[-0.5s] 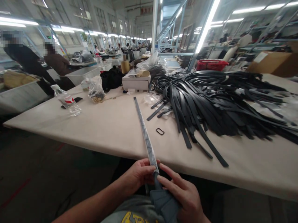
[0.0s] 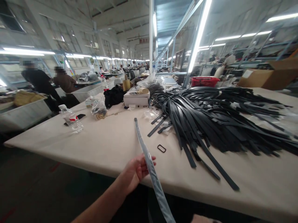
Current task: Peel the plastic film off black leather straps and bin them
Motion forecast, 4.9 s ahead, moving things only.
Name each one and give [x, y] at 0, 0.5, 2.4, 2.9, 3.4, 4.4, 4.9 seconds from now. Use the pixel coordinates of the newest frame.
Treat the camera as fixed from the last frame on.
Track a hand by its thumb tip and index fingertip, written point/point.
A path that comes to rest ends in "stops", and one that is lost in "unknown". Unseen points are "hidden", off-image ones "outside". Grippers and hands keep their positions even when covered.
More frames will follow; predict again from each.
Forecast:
bunch of black leather straps: hidden hidden outside outside outside [158, 187] [179, 172]
black leather strap: [152, 170] [154, 171] outside hidden hidden hidden hidden
clear plastic sleeve: [152, 170] [157, 214] hidden hidden hidden hidden hidden
left hand: [146, 155]/[151, 155] [160, 153]/[164, 151] unknown

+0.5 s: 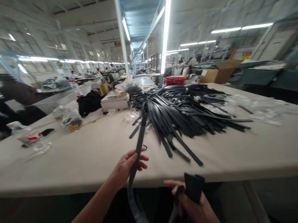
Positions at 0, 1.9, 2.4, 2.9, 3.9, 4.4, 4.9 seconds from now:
bunch of black leather straps: hidden outside outside outside [137, 185] [156, 164] [170, 150]
black leather strap: [134, 170] outside hidden hidden hidden hidden hidden

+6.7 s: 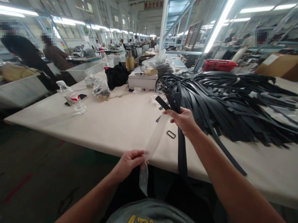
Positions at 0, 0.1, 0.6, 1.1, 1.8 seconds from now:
bunch of black leather straps: [181, 130] [180, 132] [179, 137] [182, 140] [212, 206]
clear plastic sleeve: [153, 144] [151, 149] [157, 153] [160, 153] [176, 149]
left hand: [147, 158]/[149, 156] [147, 162]/[146, 162] [152, 187]/[152, 185] [157, 186]/[157, 191] [185, 169]/[183, 172]
right hand: [167, 109]/[165, 111] [165, 110]/[163, 111] [166, 111]/[166, 111] [173, 116]/[171, 117] [208, 207]/[207, 222]

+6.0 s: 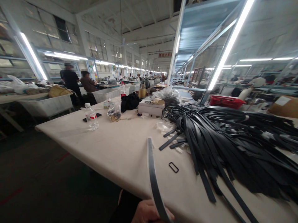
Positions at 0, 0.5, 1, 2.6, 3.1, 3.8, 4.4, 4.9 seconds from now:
black leather strap: [154, 183] [157, 186] [160, 189] [166, 202] outside hidden hidden hidden
clear plastic sleeve: [153, 173] [154, 171] [155, 168] outside outside hidden hidden hidden

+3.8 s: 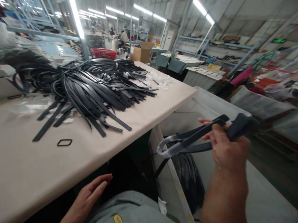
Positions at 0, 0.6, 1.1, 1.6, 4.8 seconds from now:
bunch of black leather straps: [210, 145] [187, 151] [181, 144] [190, 175] [93, 132]
black leather strap: [186, 140] [187, 133] [184, 126] hidden hidden
clear plastic sleeve: [167, 147] [180, 137] [176, 130] hidden hidden
left hand: [107, 181]/[112, 177] [107, 186]/[111, 183] unknown
right hand: [208, 123]/[202, 124] [202, 125]/[201, 128] [201, 121]/[199, 125] [221, 169]/[216, 170] [89, 135]/[91, 142]

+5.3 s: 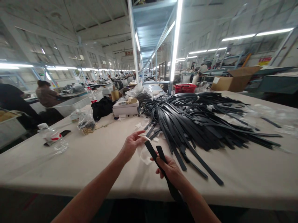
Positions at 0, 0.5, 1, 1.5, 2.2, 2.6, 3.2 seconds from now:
bunch of black leather straps: [163, 166] [165, 161] [170, 159] [161, 158] [160, 159] [174, 169] [180, 199]
clear plastic sleeve: [143, 149] [146, 142] [145, 137] [146, 140] [147, 157] [143, 150] [152, 155]
left hand: [147, 137]/[145, 132] [142, 124]/[141, 122] [141, 123]/[139, 119] [138, 125]/[139, 129] [150, 173]/[150, 171] [147, 160]/[146, 163] [159, 168]/[158, 169]
right hand: [155, 157]/[150, 154] [156, 143]/[153, 147] [161, 143]/[157, 140] [151, 139]/[147, 143] [149, 140]/[146, 143] [163, 157]/[159, 160] [182, 200]/[177, 198]

